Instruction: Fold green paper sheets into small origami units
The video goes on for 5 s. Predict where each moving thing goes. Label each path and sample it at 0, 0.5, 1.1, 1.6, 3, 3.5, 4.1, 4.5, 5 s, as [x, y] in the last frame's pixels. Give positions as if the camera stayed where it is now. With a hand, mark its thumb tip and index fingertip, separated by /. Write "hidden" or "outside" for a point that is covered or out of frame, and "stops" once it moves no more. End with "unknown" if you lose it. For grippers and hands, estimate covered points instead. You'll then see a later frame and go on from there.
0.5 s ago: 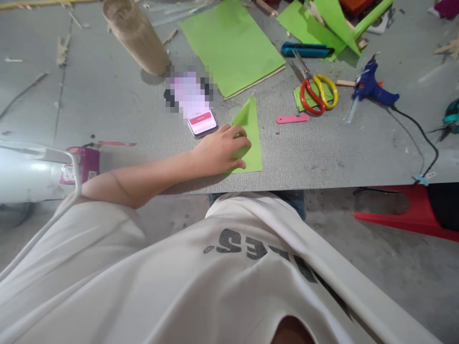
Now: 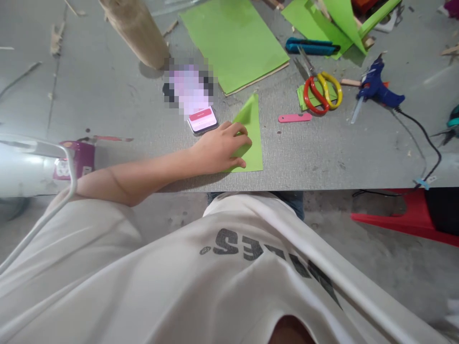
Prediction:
folded green paper sheet: [248, 145] [246, 140] [243, 138] [245, 140] [247, 147] [248, 146] [247, 138] [257, 152] [257, 158]
small pink paper knife: [295, 118] [295, 118] [261, 119] [265, 148] [266, 141] [267, 108] [285, 99] stops
left hand: [242, 161]/[248, 148] [247, 164]/[247, 154] [246, 166]/[245, 148] [248, 169]/[249, 137] [248, 176]/[249, 141] [248, 176]/[249, 144] [249, 173]/[235, 145] [245, 164]/[244, 136] [235, 139]/[238, 147]

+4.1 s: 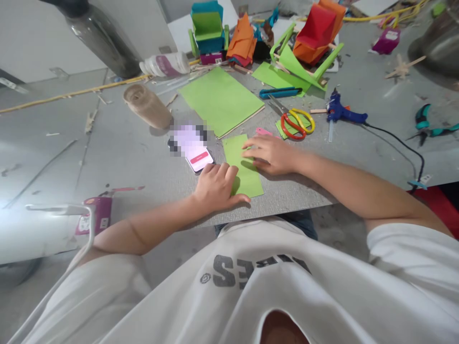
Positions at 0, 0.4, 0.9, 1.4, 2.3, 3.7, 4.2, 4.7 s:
folded green paper sheet: [242, 169] [252, 180] [254, 185] [253, 189] [260, 160] [262, 197] stops
bunch of green paper scraps: [288, 67] [288, 67] [288, 67] [288, 67] [288, 67] [304, 70] [300, 74] hidden
left hand: [249, 201]/[233, 176] [243, 194]/[239, 168] [231, 173]/[235, 179] [236, 174]/[239, 179] [227, 178]/[230, 161] [245, 195]/[251, 184] stops
right hand: [251, 162]/[239, 159] [260, 182]/[234, 179] [251, 180]/[244, 183] [250, 183]/[250, 186] [260, 134]/[270, 131] [305, 86]/[310, 85] [287, 83]/[303, 78] unknown

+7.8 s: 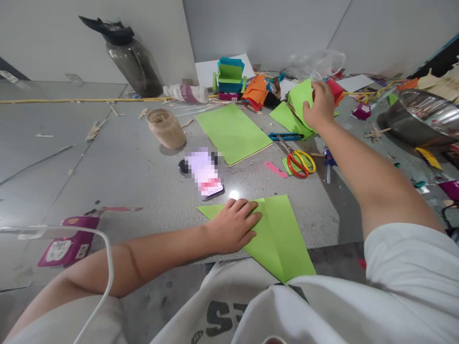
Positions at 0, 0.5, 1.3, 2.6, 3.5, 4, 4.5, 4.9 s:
folded green paper sheet: [267, 234] [267, 235] [262, 237] [261, 231] [256, 224] [255, 219] stops
bunch of green paper scraps: [299, 107] [307, 115] [307, 115] hidden hidden hidden hidden hidden
left hand: [253, 232]/[258, 217] [251, 230]/[258, 216] [254, 238]/[255, 212] [252, 237]/[256, 208] [247, 227]/[252, 204] [242, 222]/[251, 210] [245, 223]/[250, 203] [245, 224]/[250, 202]
right hand: [301, 104]/[304, 88] [266, 205]/[265, 192] [264, 215]/[266, 198] [266, 193]/[267, 197] [269, 193]/[270, 192] [271, 189]/[280, 194] [267, 188]/[276, 195] [265, 187]/[274, 196]

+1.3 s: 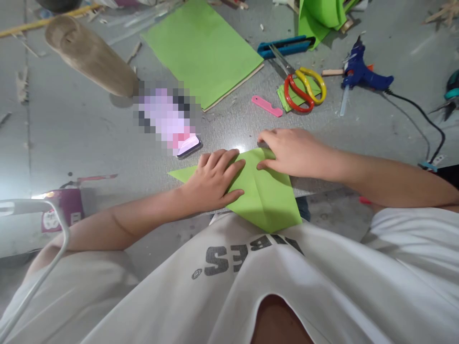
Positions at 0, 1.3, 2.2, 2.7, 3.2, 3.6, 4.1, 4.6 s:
folded green paper sheet: [252, 188] [250, 183] [244, 177] [242, 172] [241, 172] [241, 174] [239, 176] [232, 162]
left hand: [242, 191]/[243, 164] [239, 190]/[244, 160] [234, 181]/[239, 156] [228, 176]/[239, 162] [231, 177]/[237, 154] [231, 178]/[237, 153] [231, 177]/[239, 157] [231, 176]/[240, 168]
right hand: [254, 166]/[257, 147] [255, 141]/[257, 146] [258, 140]/[260, 139] [261, 134]/[271, 139] [256, 133]/[267, 141] [253, 133]/[265, 143] [252, 140]/[266, 147] [256, 136]/[265, 145]

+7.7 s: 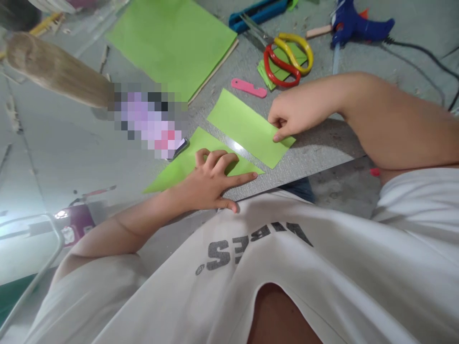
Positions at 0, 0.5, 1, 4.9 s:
rectangular green paper strip: [250, 128] [248, 89] outside hidden
left hand: [240, 213]/[252, 178] [244, 210]/[257, 174] [246, 208]/[258, 173] [248, 206]/[258, 171]
right hand: [272, 140]/[286, 136] [264, 59]/[255, 72] outside unknown

